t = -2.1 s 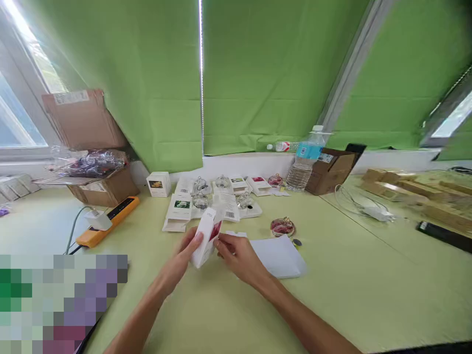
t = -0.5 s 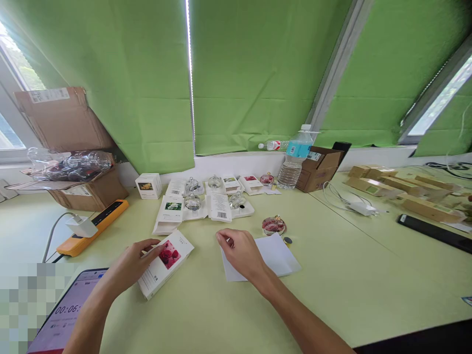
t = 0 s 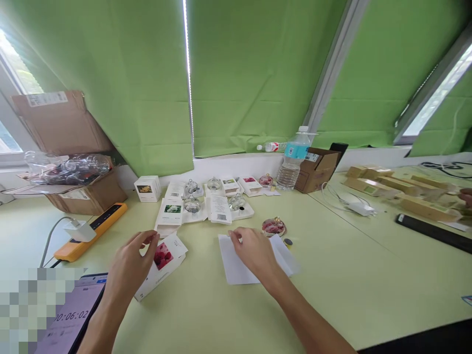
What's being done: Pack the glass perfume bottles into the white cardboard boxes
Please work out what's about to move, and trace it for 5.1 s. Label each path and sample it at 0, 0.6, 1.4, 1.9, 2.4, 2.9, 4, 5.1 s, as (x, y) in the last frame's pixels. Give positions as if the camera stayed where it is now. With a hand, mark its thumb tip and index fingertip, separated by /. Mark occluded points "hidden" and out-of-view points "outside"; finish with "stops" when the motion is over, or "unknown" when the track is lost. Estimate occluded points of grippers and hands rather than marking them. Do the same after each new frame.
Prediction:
plain white folding cardboard insert: (254, 259) (231, 272) (227, 271) (222, 268) (215, 264) (213, 260) stops
left hand: (161, 238)/(159, 237) (195, 255)/(197, 258) (201, 267)/(203, 252) (201, 260)/(194, 239) (186, 252)/(185, 236) (181, 245)/(181, 234) (181, 246)/(179, 233) (185, 239)/(190, 241)
right hand: (233, 232)/(236, 245) (225, 245)/(227, 262) (221, 250)/(213, 254) (220, 251)/(221, 269) (236, 234)/(235, 230) (234, 242)/(237, 242) (240, 242)/(243, 252) (232, 248)/(237, 263)

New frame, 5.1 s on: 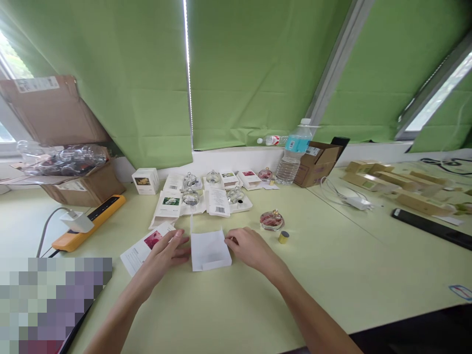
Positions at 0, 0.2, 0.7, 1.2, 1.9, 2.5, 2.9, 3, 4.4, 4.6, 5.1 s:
white perfume carton with red rose picture: (145, 250) (145, 250) (145, 250) (145, 250) (145, 250) (145, 250) (145, 250) (145, 250) (179, 256) (185, 260) (194, 250)
plain white folding cardboard insert: (209, 249) (206, 249) (214, 245) (214, 245) (214, 246) (212, 245) (218, 246) (218, 247) (219, 254) stops
left hand: (183, 230)/(188, 232) (182, 230)/(191, 231) (187, 232)/(194, 233) (195, 243)/(198, 238) (199, 249)/(203, 242) (199, 249)/(202, 238) (194, 244)/(195, 236) (184, 237)/(185, 233) (165, 226)/(188, 235) (175, 231)/(199, 242) (195, 242)/(198, 231)
right hand: (230, 239)/(234, 254) (229, 238)/(234, 253) (229, 240)/(234, 256) (230, 240)/(236, 256) (226, 240)/(234, 254) (224, 237)/(231, 253) (229, 233)/(233, 241) (230, 231)/(233, 239) (210, 246)/(209, 234) (204, 256)/(200, 247) (205, 248)/(201, 239)

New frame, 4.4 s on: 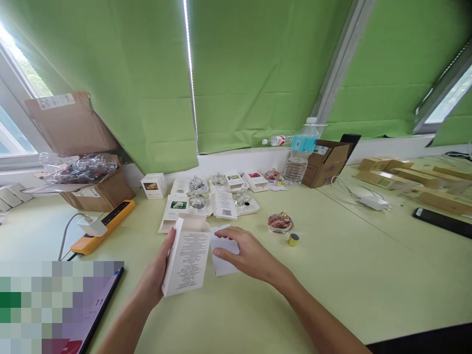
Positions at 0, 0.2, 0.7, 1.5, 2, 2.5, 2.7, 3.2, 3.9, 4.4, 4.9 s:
white perfume carton with red rose picture: (187, 259) (194, 263) (202, 253) (201, 241) (202, 236) (203, 233) stops
plain white folding cardboard insert: (225, 255) (225, 255) (225, 255) (225, 255) (225, 255) (225, 255) (225, 255) (233, 249) (234, 246) (233, 243) (230, 231)
left hand: (173, 230)/(196, 238) (183, 235)/(206, 245) (202, 245)/(205, 234) (198, 240)/(198, 223) (197, 241)/(194, 224) (196, 241)/(192, 225) (193, 239)/(191, 240) (220, 267)/(224, 251) (219, 263)/(222, 247) (219, 263)/(222, 246) (212, 254)/(213, 249)
right hand: (217, 249)/(216, 237) (211, 259)/(207, 251) (213, 252)/(208, 242) (219, 241)/(213, 237) (219, 242)/(212, 232) (224, 236)/(217, 226) (238, 223)/(233, 223) (236, 236)/(244, 246) (236, 235)/(240, 240) (236, 236)/(236, 241) (238, 229)/(237, 222)

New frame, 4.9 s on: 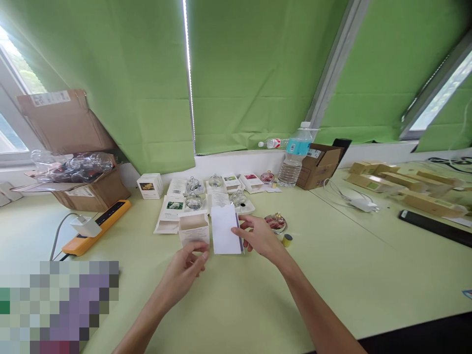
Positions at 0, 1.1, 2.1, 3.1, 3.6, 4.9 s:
white perfume carton with red rose picture: (194, 231) (194, 231) (192, 233) (190, 246) (190, 246) (198, 242)
left hand: (208, 254)/(210, 249) (176, 233)/(175, 231) (190, 233)/(184, 216) (177, 229)/(185, 222) (169, 229)/(184, 218) (194, 243)/(187, 223)
right hand: (234, 229)/(233, 223) (232, 233)/(230, 228) (231, 236)/(229, 232) stops

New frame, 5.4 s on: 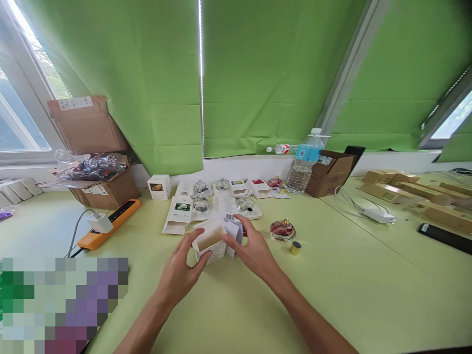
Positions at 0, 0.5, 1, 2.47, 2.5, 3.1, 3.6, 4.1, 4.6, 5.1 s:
white perfume carton with red rose picture: (210, 243) (211, 244) (210, 245) (204, 242) (204, 242) (203, 243) (211, 236) (215, 232) (215, 234) (216, 237)
plain white folding cardboard insert: (233, 234) (231, 237) (231, 237) (229, 232) (229, 232) (245, 210) (247, 208) (257, 197) (227, 198) (225, 204)
left hand: (207, 252)/(203, 231) (206, 250)/(201, 231) (205, 247)/(200, 228) (198, 243)/(192, 224) (198, 243)/(192, 224) (199, 244)/(193, 225) (208, 237)/(202, 214) stops
right hand: (227, 235)/(235, 216) (232, 229)/(225, 222) (230, 230)/(224, 222) (231, 239)/(231, 237) (231, 239)/(232, 237) (247, 218)/(250, 213) (249, 216)/(252, 212) (259, 202)/(261, 198) (236, 199)/(236, 192) (235, 206)/(233, 195)

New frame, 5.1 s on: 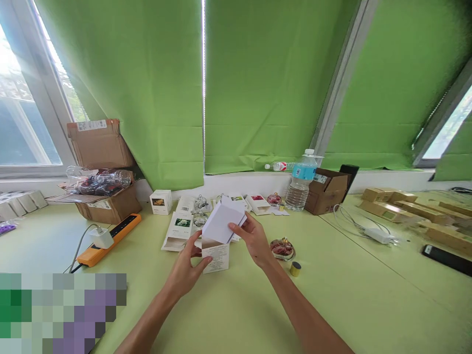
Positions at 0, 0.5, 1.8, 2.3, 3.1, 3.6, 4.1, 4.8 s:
plain white folding cardboard insert: (223, 221) (223, 222) (218, 228) (215, 232) (213, 235) (213, 239) stops
right hand: (233, 224)/(232, 213) (235, 225)/(231, 214) (227, 230)/(227, 213) (227, 232)/(224, 220) (223, 238)/(223, 238) (222, 239)/(218, 237) (222, 243)/(217, 243) (219, 247)/(213, 248)

